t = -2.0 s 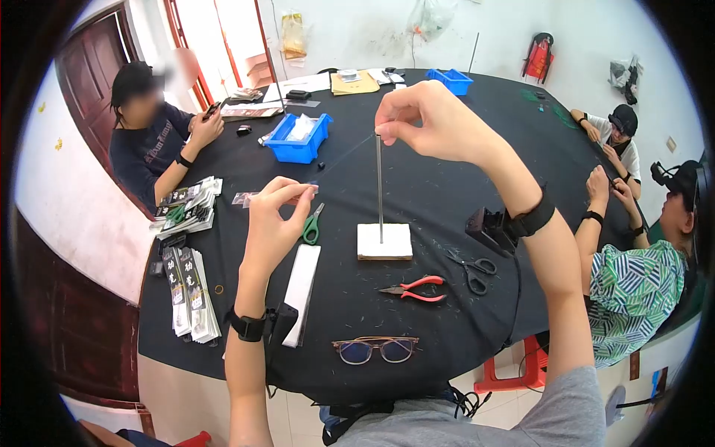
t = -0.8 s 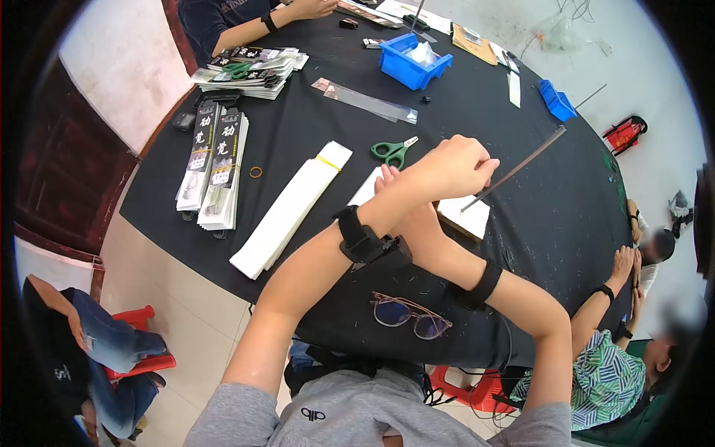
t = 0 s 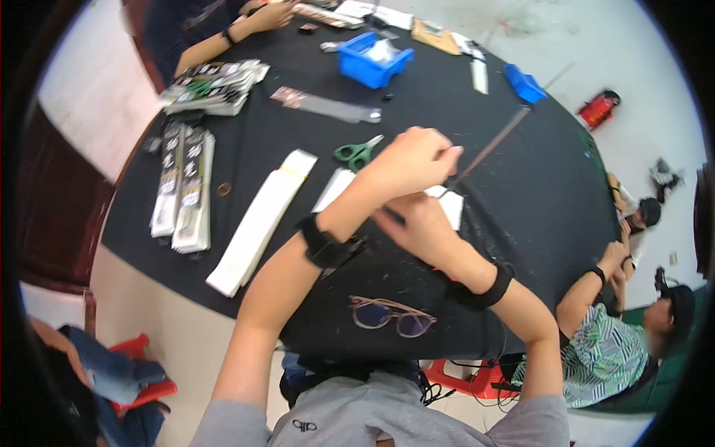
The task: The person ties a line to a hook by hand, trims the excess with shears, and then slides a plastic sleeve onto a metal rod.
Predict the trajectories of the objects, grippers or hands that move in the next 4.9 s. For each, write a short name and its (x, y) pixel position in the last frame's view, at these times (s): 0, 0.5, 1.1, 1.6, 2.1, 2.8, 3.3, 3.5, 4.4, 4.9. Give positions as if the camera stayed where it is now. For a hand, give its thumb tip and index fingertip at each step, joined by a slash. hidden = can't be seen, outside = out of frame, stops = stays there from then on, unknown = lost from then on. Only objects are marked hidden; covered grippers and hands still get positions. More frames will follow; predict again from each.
clear plastic sleeve: (403, 185) (600, 154) (579, 112) (576, 99) (551, 105) (493, 132) (500, 148) (503, 146) (367, 113) (320, 108)
green fishing line with hooks: (490, 141) (481, 144) (482, 141) (483, 140) (483, 140) (485, 132) (505, 146) (505, 142) hidden hidden
left hand: (460, 151)/(444, 166) (458, 153)/(443, 172) (460, 155)/(443, 174) (462, 154)/(445, 173) (460, 154)/(452, 168) (452, 127)/(454, 133) (520, 113)/(515, 107) (524, 105)/(517, 98) (326, 12)/(316, 8) (379, 113)/(364, 109)
right hand: (379, 219)/(377, 194) (585, 162)/(569, 155) (568, 110)/(554, 99) (553, 94)/(542, 90) (528, 119)/(521, 113) (461, 182)/(460, 184) (453, 189)/(451, 186) (453, 192)/(451, 172) (518, 244)/(513, 233) (527, 255)/(523, 247)

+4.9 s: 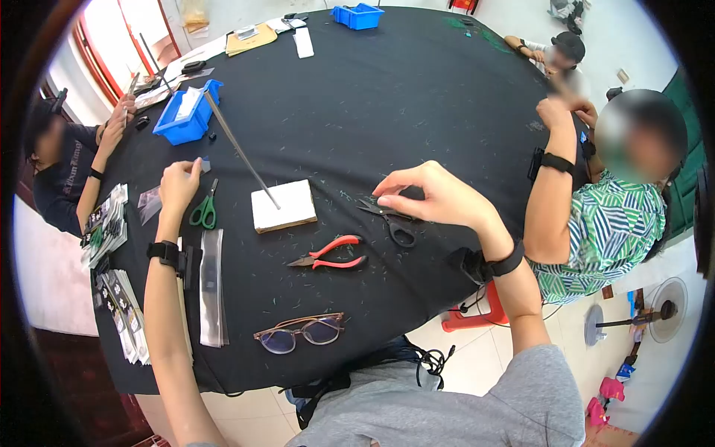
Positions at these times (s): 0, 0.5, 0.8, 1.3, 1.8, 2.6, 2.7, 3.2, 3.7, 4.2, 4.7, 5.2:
left hand: (200, 162)/(192, 167) (181, 353)/(187, 271) outside outside outside (107, 296)/(125, 304) (130, 251)/(146, 267) (241, 234)/(252, 216) (251, 239)/(252, 239) (241, 230)/(248, 230) (231, 224)/(237, 226) (229, 227)/(231, 228)
right hand: (386, 203)/(381, 194) (361, 177)/(358, 172) (387, 126)/(389, 128) (416, 90)/(427, 92) (410, 97)/(426, 97) (394, 78)/(390, 81) (382, 82)/(378, 85) (270, 229)/(268, 213) (269, 234)/(267, 216) (277, 203)/(250, 220) (273, 231)/(259, 229) (288, 218)/(283, 212)

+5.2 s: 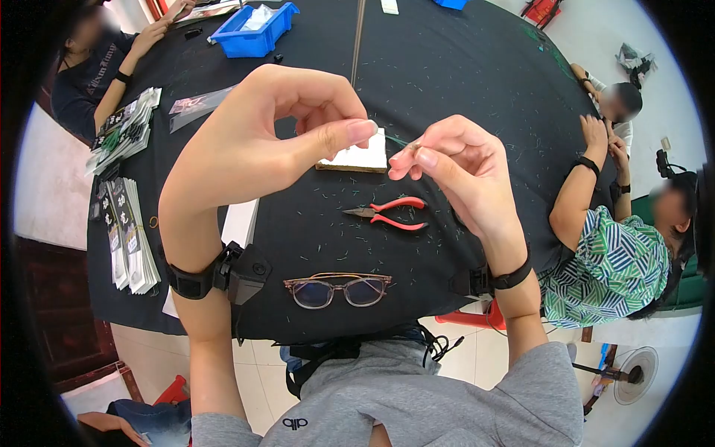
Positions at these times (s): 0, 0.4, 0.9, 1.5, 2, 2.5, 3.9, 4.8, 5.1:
green fishing line with hooks: (394, 139) (394, 171) (421, 169) (430, 166) (434, 159) (430, 158) (435, 154) (445, 146) (448, 160)
left hand: (364, 136)/(351, 141) (377, 156)/(380, 142) (405, 181)/(404, 173) (414, 176)/(413, 167) (412, 162)/(412, 158) (401, 157)/(409, 149) (416, 156)/(417, 147) (436, 159)/(436, 155) (433, 167)/(432, 165)
right hand: (423, 152)/(418, 143) (418, 175)/(415, 165) (430, 174)/(429, 161) (434, 169)/(433, 152) (442, 174)/(445, 141) (449, 163)/(441, 146) (443, 161)/(435, 150) (457, 153)/(452, 136) (456, 160)/(459, 134)

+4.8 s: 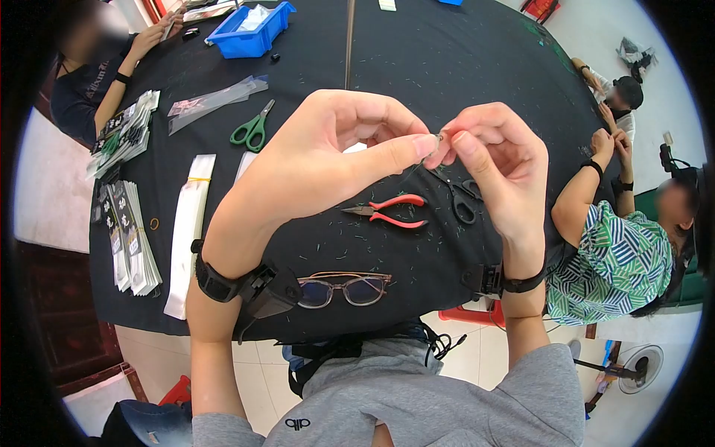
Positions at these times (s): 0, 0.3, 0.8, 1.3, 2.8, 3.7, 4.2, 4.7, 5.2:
green fishing line with hooks: (439, 140) (442, 154) (442, 167) (441, 168) (441, 176) (435, 172) (434, 170) (429, 159) (425, 179)
left hand: (429, 153)/(430, 149) (426, 162)/(427, 160) (430, 178)/(430, 170) (429, 189)/(427, 182) (424, 187)/(426, 182) (413, 171)/(416, 164) (415, 173)/(413, 165) (361, 101)/(371, 129) (341, 311)/(362, 316)
right hand: (452, 147)/(446, 130) (451, 154)/(453, 127) (451, 153)/(444, 145) (447, 160)/(443, 150) (448, 185)/(453, 173) (444, 181)/(447, 168) (442, 182)/(445, 167) (467, 162)/(470, 153) (485, 132)/(489, 124)

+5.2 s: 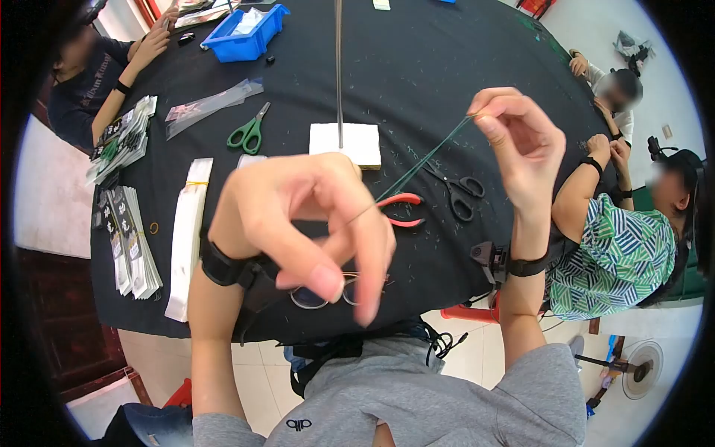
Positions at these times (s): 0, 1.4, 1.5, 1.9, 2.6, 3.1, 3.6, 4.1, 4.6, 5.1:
green fishing line with hooks: (416, 169) (436, 154) (438, 154) (444, 162) (448, 167) (447, 142) (453, 151) (451, 152) (446, 155) (403, 148)
left hand: (331, 303)/(354, 308) (417, 161)/(423, 152) (420, 161)/(424, 155) (424, 168)/(430, 168) (428, 173)/(433, 173) (427, 160)/(435, 155) (423, 161)/(449, 152) (421, 162)/(447, 150) (418, 156)/(444, 145) (391, 161)/(401, 154)
right hand: (478, 122)/(481, 114) (440, 165)/(447, 148) (443, 165)/(451, 148) (449, 168)/(457, 154) (450, 175)/(462, 162) (463, 159)/(482, 129) (450, 163)/(473, 138) (455, 158)/(468, 146) (446, 184)/(462, 170) (475, 205)/(482, 194)

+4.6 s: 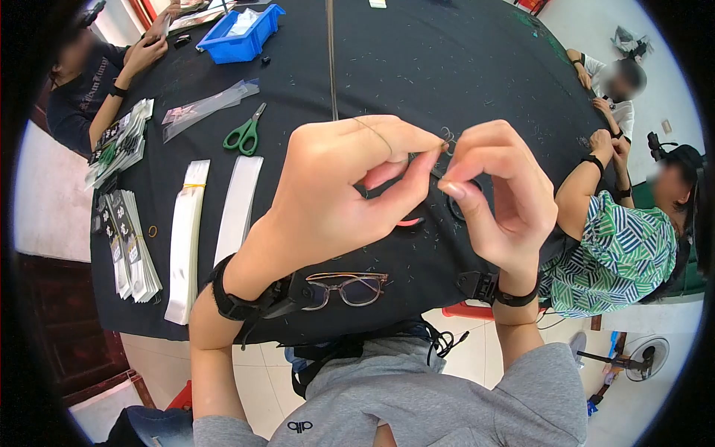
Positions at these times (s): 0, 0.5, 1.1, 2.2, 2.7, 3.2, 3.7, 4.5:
green fishing line with hooks: (440, 155) (396, 148) (345, 193) (343, 193) (338, 191) (344, 192) stops
red-handled pliers: (407, 222) (407, 222) (356, 213) (336, 199) (341, 195) (367, 204) stops
black shears: (454, 203) (454, 203) (454, 203) (454, 203) (454, 203) (454, 203) (449, 188) (472, 182)
left hand: (411, 156)/(438, 145) (384, 162)/(395, 154) (340, 199)/(346, 199) (334, 204)/(343, 201) (331, 204)/(339, 201) (339, 200)/(347, 201) (337, 201)/(350, 207) (340, 203)/(351, 205)
right hand: (441, 185)/(457, 171) (474, 203)/(481, 192) (402, 224)/(404, 200) (395, 230)/(404, 220) (397, 218)/(407, 213) (402, 222)/(413, 213) (464, 189)/(468, 178) (475, 180)/(471, 171)

